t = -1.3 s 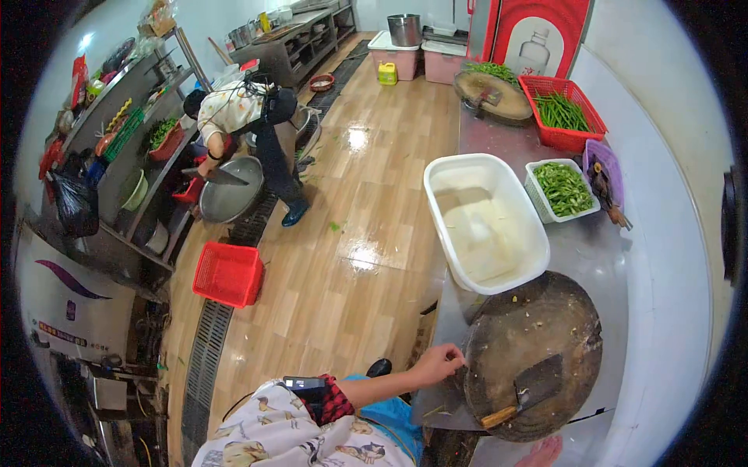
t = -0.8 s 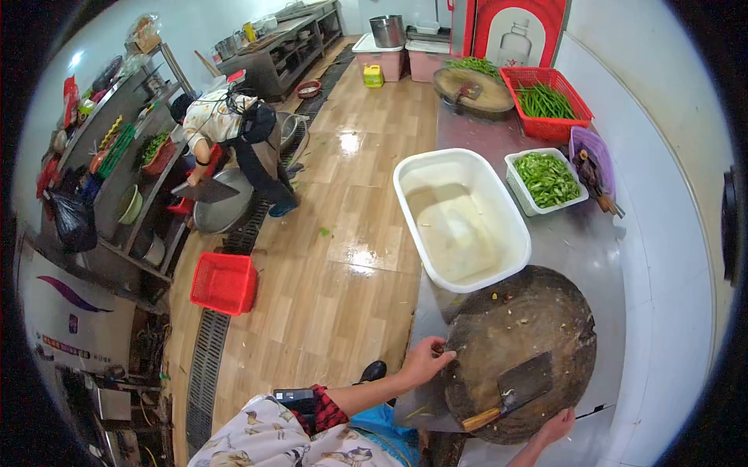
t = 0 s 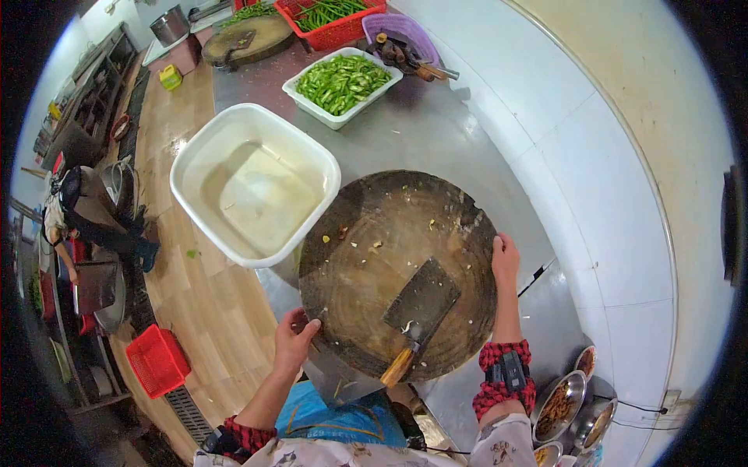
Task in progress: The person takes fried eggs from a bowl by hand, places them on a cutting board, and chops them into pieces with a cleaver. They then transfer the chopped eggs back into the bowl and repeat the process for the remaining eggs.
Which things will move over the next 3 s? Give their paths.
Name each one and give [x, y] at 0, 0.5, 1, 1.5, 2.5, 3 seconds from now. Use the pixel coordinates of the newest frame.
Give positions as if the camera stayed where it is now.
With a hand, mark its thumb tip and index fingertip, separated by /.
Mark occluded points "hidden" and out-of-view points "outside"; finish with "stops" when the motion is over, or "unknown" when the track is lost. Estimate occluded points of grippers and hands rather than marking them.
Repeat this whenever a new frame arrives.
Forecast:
cleaver with wooden handle: [420, 308] [420, 308] [455, 286] [385, 268] [385, 325] [411, 384]
left hand: [317, 321]/[308, 311] [334, 274]/[317, 241] [375, 268]/[381, 258] [327, 290]/[329, 271] [365, 318]/[374, 295] [397, 386]/[421, 382]
right hand: [498, 239]/[501, 236] [417, 334]/[440, 328] [449, 326]/[460, 319] [406, 318]/[411, 310] [380, 362]/[379, 369] [397, 425]/[389, 427]

